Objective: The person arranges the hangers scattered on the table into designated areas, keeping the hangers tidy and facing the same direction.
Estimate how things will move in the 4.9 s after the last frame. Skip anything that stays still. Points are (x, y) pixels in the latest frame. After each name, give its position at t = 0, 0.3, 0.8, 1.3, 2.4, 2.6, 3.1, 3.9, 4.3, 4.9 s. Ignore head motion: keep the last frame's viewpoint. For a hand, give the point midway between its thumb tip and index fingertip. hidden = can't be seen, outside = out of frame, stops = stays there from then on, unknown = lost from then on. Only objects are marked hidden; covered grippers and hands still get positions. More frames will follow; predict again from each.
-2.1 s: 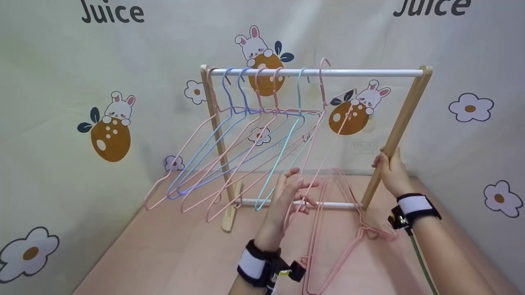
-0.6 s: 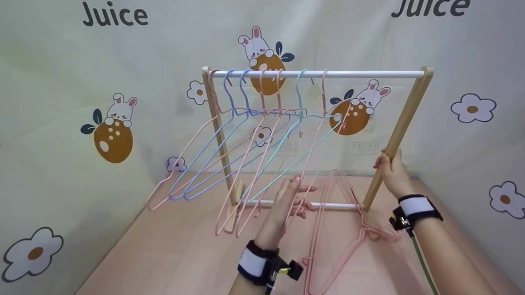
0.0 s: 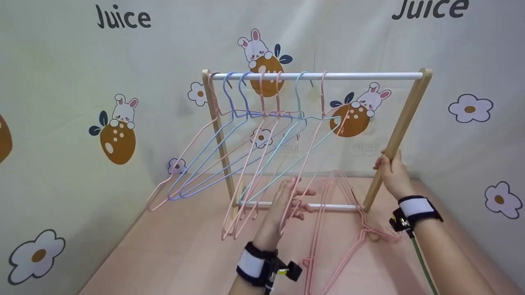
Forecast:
pink wire hanger: (315, 156) (307, 163) (309, 157) stops
pink wire hanger: (337, 231) (337, 231) (337, 231) (337, 231) (338, 230) (339, 230) (337, 223) (333, 210) (337, 205) (342, 193)
left hand: (296, 182) (297, 185) (310, 203) (323, 237) (330, 258) (330, 257) (315, 244) (303, 233) (307, 227) (313, 216)

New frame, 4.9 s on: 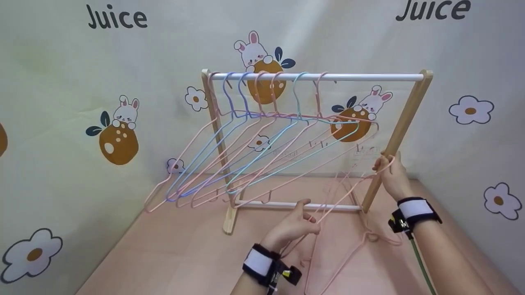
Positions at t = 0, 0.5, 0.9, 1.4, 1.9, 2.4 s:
pink wire hanger: (341, 193) (346, 180) (345, 171) (331, 159) (334, 155) hidden
left hand: (312, 217) (316, 204) (317, 198) (311, 191) (314, 184) unknown

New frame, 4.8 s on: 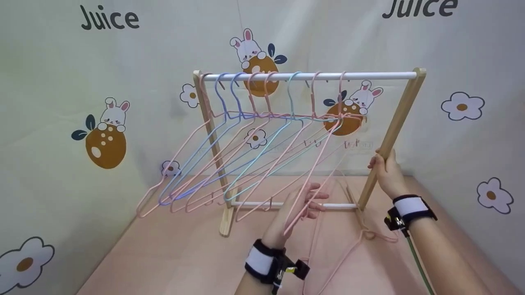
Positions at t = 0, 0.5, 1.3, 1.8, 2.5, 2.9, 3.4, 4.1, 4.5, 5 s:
pink wire hanger: (336, 234) (336, 234) (340, 233) (336, 220) (326, 214) (332, 212) (338, 201) (355, 187) (356, 185) (356, 177)
left hand: (313, 189) (320, 221) (326, 252) (317, 242) (303, 232) (304, 230) (313, 221) (325, 207) (326, 204) (325, 200)

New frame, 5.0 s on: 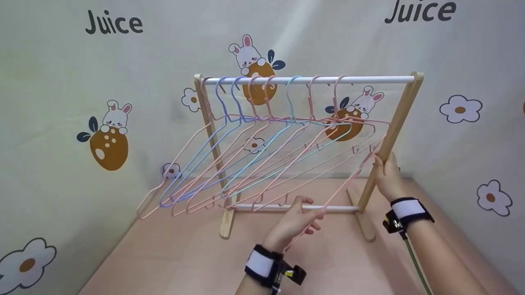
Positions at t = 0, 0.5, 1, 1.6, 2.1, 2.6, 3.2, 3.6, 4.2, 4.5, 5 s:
pink wire hanger: (345, 184) (346, 176) (347, 177) (349, 177) (344, 172) (348, 170) (342, 168) (349, 169) (352, 163) (352, 162) (352, 156)
left hand: (316, 208) (319, 205) (323, 206) (325, 207) (321, 200) (323, 200) (322, 199) (326, 201) (329, 195) (331, 192) (331, 185)

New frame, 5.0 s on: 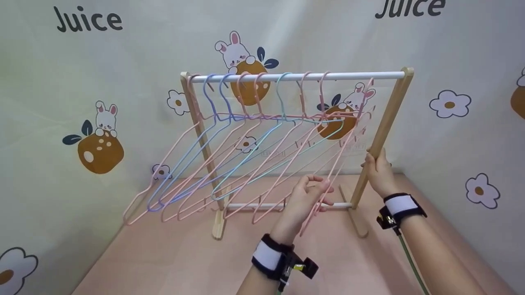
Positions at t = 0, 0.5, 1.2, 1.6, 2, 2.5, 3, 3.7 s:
pink wire hanger: (345, 154) (349, 152) (357, 149) (358, 149) (352, 140) (347, 148) (348, 153) hidden
left hand: (323, 184) (325, 182) (332, 179) (334, 178) (329, 172) (327, 177) (329, 185) unknown

